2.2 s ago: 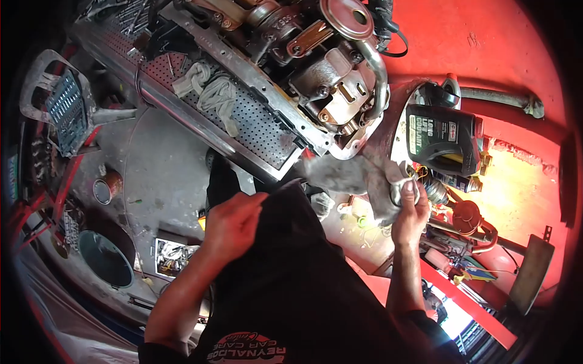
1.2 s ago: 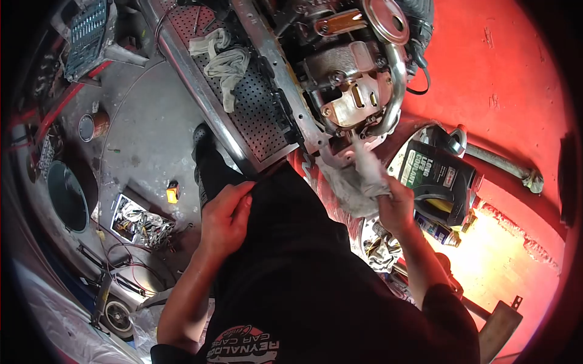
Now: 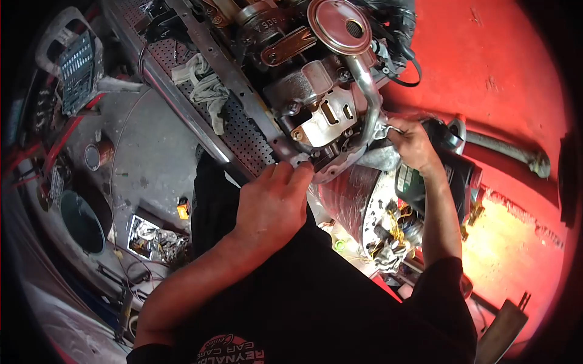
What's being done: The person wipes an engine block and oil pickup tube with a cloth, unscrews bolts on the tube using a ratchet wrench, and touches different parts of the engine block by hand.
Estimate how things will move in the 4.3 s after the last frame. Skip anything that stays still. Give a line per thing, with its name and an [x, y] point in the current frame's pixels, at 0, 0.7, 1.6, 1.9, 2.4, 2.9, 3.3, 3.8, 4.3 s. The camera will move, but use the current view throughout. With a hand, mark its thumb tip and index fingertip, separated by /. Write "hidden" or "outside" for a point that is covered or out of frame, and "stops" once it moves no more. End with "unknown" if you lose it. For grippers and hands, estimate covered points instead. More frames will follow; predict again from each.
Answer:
grey-white wiping cloth: [381, 150] [371, 154] [375, 135] [378, 132] [377, 135] [375, 131] [378, 133] [382, 128] [384, 129]
left hand: [299, 188]/[306, 168] [334, 180]/[341, 154] [337, 174]/[333, 161] [340, 167]/[340, 153] [333, 163]/[335, 154] [330, 167]/[333, 153] [323, 168]/[326, 156] [333, 164]/[336, 152] [338, 156]/[339, 151]
right hand: [389, 134]/[380, 126] [369, 135]/[362, 127] [376, 131]/[374, 120] [377, 128]/[376, 118] [379, 129]/[379, 120] [376, 131]/[377, 121] [378, 130]/[379, 123] [384, 125]/[387, 121] [390, 125]/[392, 121]

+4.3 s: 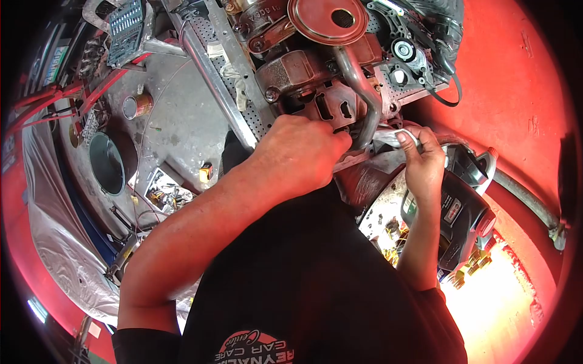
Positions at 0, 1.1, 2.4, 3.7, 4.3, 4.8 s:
grey-white wiping cloth: [392, 138] [391, 122] [344, 192] [393, 142] [388, 132] [310, 209]
thin metal scraper blade: hidden [299, 163] [264, 164] [224, 139] [271, 136] [227, 141]
left hand: [323, 153]/[326, 148] [279, 183]/[291, 168] [242, 181]/[247, 168] [198, 163]/[205, 149] [244, 160]/[250, 145] [198, 150]/[209, 138]
right hand: [398, 135]/[403, 131] [376, 153]/[375, 127] [353, 195]/[352, 193] [377, 168]/[384, 153] [361, 162]/[374, 145] [328, 224]/[332, 211]

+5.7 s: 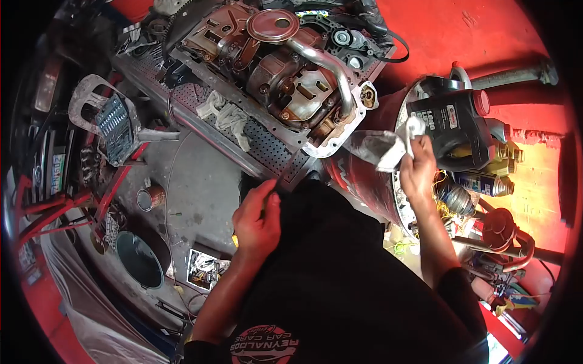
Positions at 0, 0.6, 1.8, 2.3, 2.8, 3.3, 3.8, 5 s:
grey-white wiping cloth: [390, 146] [333, 172] [332, 182] [335, 119] [374, 155] [359, 113] [371, 100] [365, 176]
thin metal scraper blade: [286, 168] [318, 143] [315, 141] [303, 144] [245, 149] [304, 123] [341, 94] hidden
left hand: [271, 195]/[269, 181] [310, 163]/[317, 144] [304, 164]/[310, 144] [285, 167]/[293, 150] [225, 169]/[233, 155] [281, 139]/[291, 122] [329, 106]/[339, 89] [347, 75]/[355, 79]
right hand: [409, 156]/[402, 138] [328, 187]/[324, 176] [341, 170]/[338, 162] [339, 146]/[327, 126] [404, 146]/[399, 136] [356, 126]/[356, 112] [371, 119]/[367, 108] [375, 186]/[374, 180]

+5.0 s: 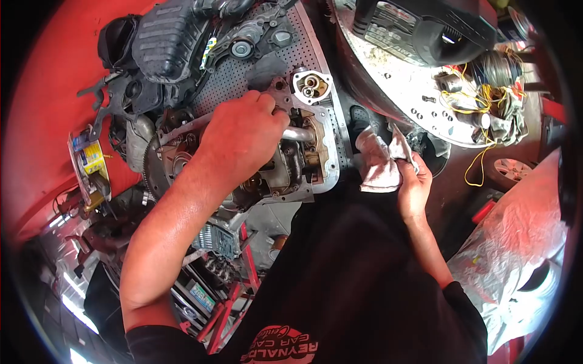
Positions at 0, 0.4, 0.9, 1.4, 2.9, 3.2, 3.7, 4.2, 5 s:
grey-white wiping cloth: [383, 159] [382, 159] [377, 155] [283, 95] [314, 245] [312, 257] [296, 243] [276, 261] [394, 210]
thin metal scraper blade: hidden hidden hidden [205, 167] [333, 232] [251, 219] [202, 208] hidden hidden
left hand: [261, 134]/[270, 123] [272, 130]/[281, 116] [264, 130]/[274, 115] [197, 211]/[192, 190] [337, 239]/[337, 236] [304, 249]/[291, 248] [208, 215]/[205, 211] [236, 255]/[225, 239] [387, 267]/[389, 242]
right hand: [400, 159]/[394, 154] [400, 160]/[395, 154] [390, 154]/[385, 149] [315, 111]/[301, 118] [344, 232]/[333, 236] [320, 240]/[310, 234] [293, 247]/[295, 235] [292, 248]/[276, 254] [384, 159]/[372, 159]

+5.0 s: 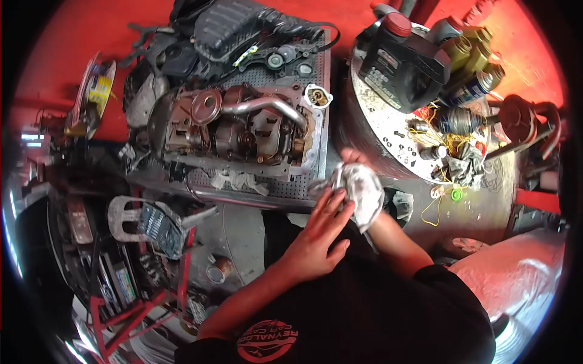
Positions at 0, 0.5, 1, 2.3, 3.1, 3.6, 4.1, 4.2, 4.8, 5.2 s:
grey-white wiping cloth: [357, 191] [292, 154] [299, 224] [285, 207] [212, 217] [199, 213] [203, 214] [202, 215] [212, 211] [209, 216]
left hand: [345, 239]/[352, 202] [265, 257]/[252, 242] [291, 234]/[285, 212] [270, 215]/[273, 190] [199, 224]/[199, 208] [188, 220]/[188, 205] [192, 222]/[192, 207] [192, 223]/[191, 208] [202, 219]/[202, 205] [199, 221]/[199, 208]
right hand: [355, 157]/[345, 157] [309, 143]/[314, 139] [324, 227]/[297, 225] [319, 206]/[317, 199] [257, 162]/[257, 166] [263, 212]/[269, 209] [258, 170]/[263, 163] [258, 168]/[261, 164] [257, 163]/[259, 166] [262, 159]/[269, 157]

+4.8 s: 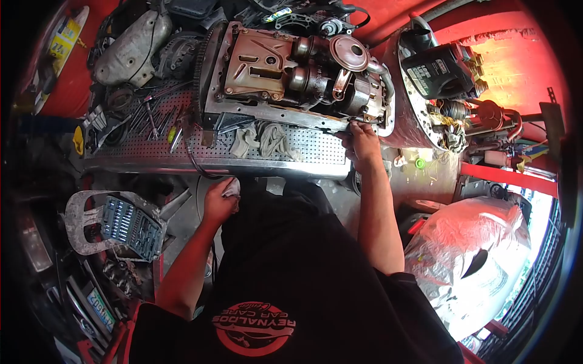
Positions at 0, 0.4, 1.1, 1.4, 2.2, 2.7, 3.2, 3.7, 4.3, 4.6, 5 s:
grey-white wiping cloth: [231, 187] [222, 195] [210, 209] hidden hidden [247, 156] [248, 147] stops
left hand: [235, 198]/[231, 180] [223, 202]/[219, 186] [210, 205]/[209, 192] [216, 205]/[215, 193] [225, 207]/[225, 200] [253, 171]/[253, 147] [339, 148]/[344, 123] [344, 152]/[350, 121] [334, 156]/[354, 127] [334, 152]/[345, 121] [329, 151]/[337, 122]
right hand: [352, 122]/[350, 125] [351, 120]/[353, 119] [360, 152]/[365, 143] [351, 130]/[351, 127] [352, 123]/[349, 125] [353, 121]/[352, 124] [356, 127]/[351, 125] [359, 134]/[351, 124] [355, 134]/[349, 125] [356, 136]/[351, 124] [363, 157]/[361, 154]

